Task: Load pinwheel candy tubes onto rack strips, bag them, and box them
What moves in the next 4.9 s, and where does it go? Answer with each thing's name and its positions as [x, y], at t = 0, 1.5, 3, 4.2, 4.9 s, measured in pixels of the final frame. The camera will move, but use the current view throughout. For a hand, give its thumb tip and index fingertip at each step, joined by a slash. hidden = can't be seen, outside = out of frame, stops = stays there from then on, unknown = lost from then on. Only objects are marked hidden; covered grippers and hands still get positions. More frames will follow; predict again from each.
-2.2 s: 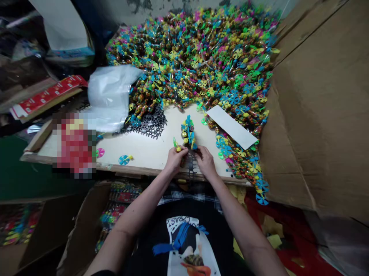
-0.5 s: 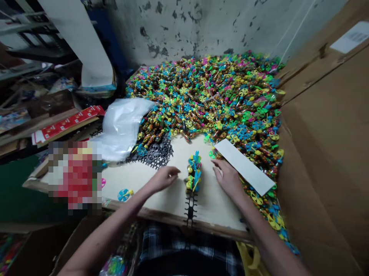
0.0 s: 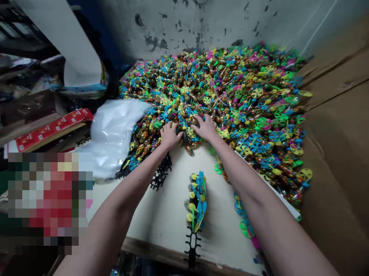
candy tube with pink pinwheel, green cap: hidden [196, 150] [164, 191] [186, 222] [189, 228]
candy tube with yellow pinwheel, blue cap: hidden [226, 218] [210, 242] [200, 235] [200, 238]
left hand: [181, 133]/[179, 126] [198, 153]/[201, 149] [174, 203]/[169, 198] [187, 234]/[188, 229] [188, 243]/[195, 235]
right hand: [191, 126]/[195, 118] [233, 219]/[227, 210] [206, 246]/[204, 235] [197, 242]/[198, 231] [201, 243]/[197, 230]

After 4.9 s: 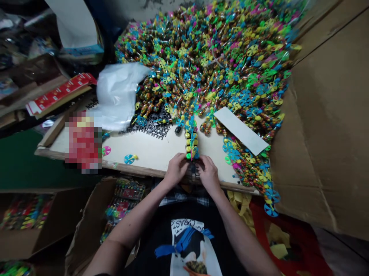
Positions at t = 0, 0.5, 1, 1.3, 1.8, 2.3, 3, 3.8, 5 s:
black plastic rack strip: [192, 153] [192, 152] [192, 152] [192, 152] [194, 154] [192, 152] [192, 152] [192, 152] [197, 144]
candy tube with blue pinwheel, yellow cap: hidden [179, 125] [170, 136] [182, 161] [191, 162] [188, 159] [188, 159] [188, 159] hidden
candy tube with blue pinwheel, yellow cap: hidden [212, 121] [212, 134] [211, 160] [199, 162] [196, 159] [196, 159] [196, 159] hidden
pinwheel candy tube with pink cap: hidden hidden hidden hidden hidden hidden [201, 90] [201, 82] [189, 155]
pinwheel candy tube with pink cap: hidden hidden hidden hidden hidden hidden [211, 91] [228, 136] [198, 158]
left hand: [188, 163]/[193, 159] [181, 127]/[179, 127] [177, 143]/[172, 143] [185, 165]/[182, 162] [187, 167]/[191, 164] [172, 136]/[175, 135] [199, 101]/[198, 103] [198, 92]/[199, 92] [194, 156]/[188, 154]
right hand: [197, 163]/[194, 157] [213, 126]/[208, 125] [208, 139]/[210, 132] [205, 164]/[206, 160] [198, 168]/[197, 164] [217, 133]/[212, 133] [207, 103]/[208, 104] [218, 149]/[216, 146] [198, 163]/[197, 158]

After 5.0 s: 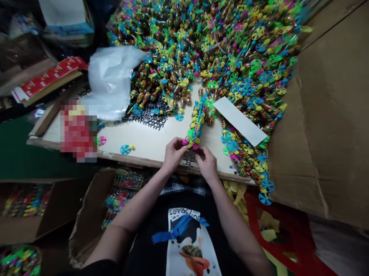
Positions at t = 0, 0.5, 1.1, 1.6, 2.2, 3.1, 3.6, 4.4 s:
black plastic rack strip: [195, 134] [196, 132] [191, 133] [187, 128] [187, 128] [190, 131] [193, 128] [193, 127]
pinwheel candy tube with pink cap: [195, 147] [198, 142] [195, 142] [190, 140] [190, 140] [190, 140] hidden hidden
candy tube with blue pinwheel, yellow cap: hidden hidden hidden [177, 104] [168, 93] [176, 147] [177, 145] [188, 148]
candy tube with green pinwheel, yellow cap: hidden hidden hidden [211, 112] [215, 130] [196, 150] stops
left hand: [192, 146]/[185, 144] [189, 148]/[187, 140] [184, 149]/[186, 145] [176, 107]/[181, 109] [172, 97]/[175, 94] [189, 150]/[183, 154] [183, 153]/[183, 149] [189, 154]/[188, 150]
right hand: [195, 154]/[194, 149] [196, 149]/[195, 145] [193, 149]/[189, 146] [212, 117]/[208, 116] [209, 134]/[213, 129] [193, 155]/[192, 155] [195, 153]/[192, 152] [195, 155]/[191, 151]

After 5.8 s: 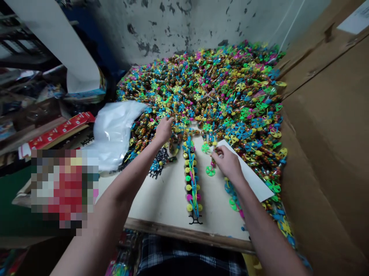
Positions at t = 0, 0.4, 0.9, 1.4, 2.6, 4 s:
pinwheel candy tube with blue cap: hidden [177, 121] [169, 187] [180, 212] [190, 213] [186, 213]
pinwheel candy tube with yellow cap: hidden [233, 155] [213, 207] [196, 214] [199, 213] [195, 213]
white cardboard strip: [247, 172] [260, 173] [238, 185] stops
left hand: [170, 125]/[176, 123] [174, 122]/[180, 121] [175, 192]/[174, 191] [193, 217]/[185, 225] [193, 223]/[191, 214] [188, 145]/[190, 137]
right hand: [211, 153]/[212, 153] [231, 159]/[232, 158] [208, 212]/[207, 208] [196, 222]/[192, 215] [195, 223]/[194, 216] [191, 143]/[190, 135]

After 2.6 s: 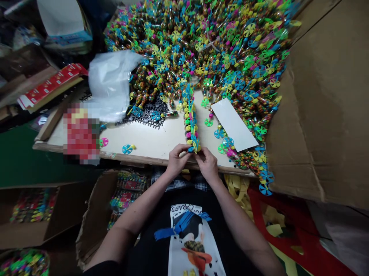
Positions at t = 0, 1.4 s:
left hand: [192, 152]/[191, 147] [189, 91]/[192, 86]
right hand: [194, 153]/[194, 150] [193, 88]/[192, 85]

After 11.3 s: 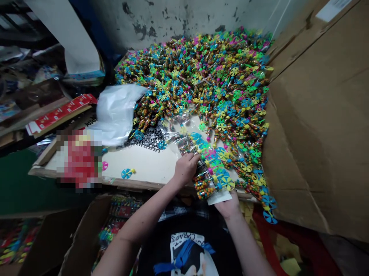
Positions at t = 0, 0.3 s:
right hand: [224, 176]/[218, 173] [233, 182]/[223, 180]

